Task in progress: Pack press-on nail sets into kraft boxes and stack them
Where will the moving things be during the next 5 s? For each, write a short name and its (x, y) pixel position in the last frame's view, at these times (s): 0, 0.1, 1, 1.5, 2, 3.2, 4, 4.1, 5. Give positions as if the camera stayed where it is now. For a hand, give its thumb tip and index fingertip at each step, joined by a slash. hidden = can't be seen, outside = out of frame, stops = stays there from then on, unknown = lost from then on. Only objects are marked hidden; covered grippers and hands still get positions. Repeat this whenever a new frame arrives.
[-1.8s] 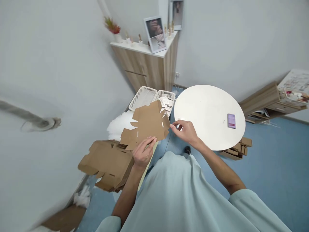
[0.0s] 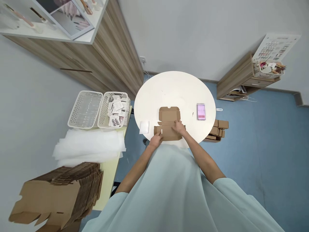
left hand: (161, 140)/(164, 138) (161, 140)/(164, 139) (158, 138)/(158, 127) (157, 133)/(156, 126) (165, 134)/(162, 132) (161, 134)/(161, 133) (162, 135)/(161, 134) (162, 135)/(161, 134) (162, 130)/(160, 130)
right hand: (174, 127)/(174, 123) (174, 126)/(175, 122) (173, 141)/(175, 124) (173, 139)/(175, 124) (173, 139)/(175, 124) (181, 135)/(181, 135) (178, 134)/(178, 133) (178, 133)/(180, 133) (178, 131)/(180, 134)

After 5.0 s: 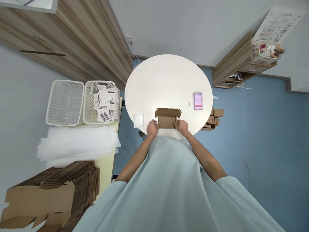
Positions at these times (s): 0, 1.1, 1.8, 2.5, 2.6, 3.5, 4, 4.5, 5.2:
white foam-wrapped packet: (139, 120) (152, 129) (169, 125) (167, 122) (167, 121) (171, 121) (171, 121) hidden hidden
left hand: (158, 123)/(156, 122) (148, 132)/(146, 130) (164, 122)/(162, 120) (163, 120)/(164, 118) (164, 119)/(165, 118) (159, 114)/(156, 103) (161, 118)/(160, 108) (160, 126)/(160, 119) (159, 130)/(160, 126)
right hand: (175, 122)/(177, 126) (176, 128)/(176, 130) (171, 124)/(171, 120) (170, 120)/(169, 120) (170, 120)/(169, 120) (176, 111)/(178, 105) (178, 117)/(178, 111) (179, 127)/(178, 120) (177, 131)/(176, 129)

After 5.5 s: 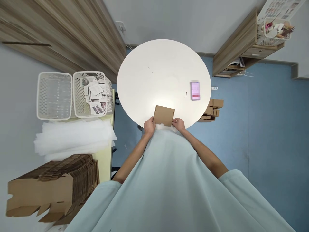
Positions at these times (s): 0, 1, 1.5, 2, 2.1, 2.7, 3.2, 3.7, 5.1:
kraft cardboard mailer box: (164, 116) (164, 114) (165, 112) (165, 111) (165, 111) (166, 116) (166, 115) (166, 115) (172, 128)
left hand: (154, 122)/(155, 117) (155, 120)/(156, 117) (155, 119)/(157, 115) (155, 119)/(156, 116) (155, 118)/(156, 114) (155, 116)/(154, 114) (157, 116)/(156, 113) (157, 117)/(156, 112) (165, 135)/(161, 131)
right hand: (172, 123)/(172, 121) (174, 120)/(173, 117) (173, 119)/(173, 117) (173, 119)/(172, 117) (173, 119)/(173, 116) (176, 116)/(175, 117) (176, 116)/(175, 112) (175, 116)/(175, 112) (183, 134)/(181, 128)

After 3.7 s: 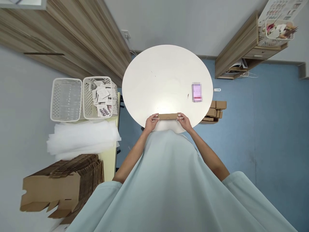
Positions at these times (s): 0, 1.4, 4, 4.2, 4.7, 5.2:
kraft cardboard mailer box: (168, 117) (173, 129) (218, 111) stops
left hand: (159, 118)/(159, 114) (167, 135)/(163, 132) (215, 115)/(214, 115) (215, 116)/(214, 116) (227, 119)/(226, 118) (220, 133)/(216, 128)
right hand: (177, 117)/(177, 113) (184, 135)/(183, 129) (224, 115)/(223, 114) (224, 115)/(224, 115) (241, 114)/(236, 115) (230, 124)/(221, 120)

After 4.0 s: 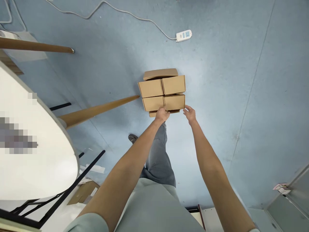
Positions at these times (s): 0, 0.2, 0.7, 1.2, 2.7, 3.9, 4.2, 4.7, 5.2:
left hand: (168, 113)/(168, 110) (163, 119)/(163, 116) (138, 173)/(143, 164) outside outside unknown
right hand: (183, 109)/(184, 105) (182, 111)/(183, 109) (163, 168)/(167, 154) unknown

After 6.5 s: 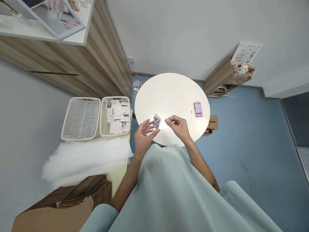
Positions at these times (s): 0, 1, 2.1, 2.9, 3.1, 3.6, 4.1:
purple press-on nail set card: (157, 121) (159, 128) (162, 121) (172, 126) (175, 127) (176, 122) (170, 124)
left hand: (159, 129)/(150, 119) (151, 131)/(147, 125) (159, 125)/(152, 117) (167, 125)/(166, 124) (174, 126)/(172, 128) (184, 127)/(175, 119) (178, 125)/(175, 124)
right hand: (165, 119)/(166, 123) (161, 124)/(161, 121) (167, 119)/(166, 121) (184, 123)/(171, 112) (189, 123)/(174, 113) (188, 117)/(181, 109) (181, 127)/(178, 109)

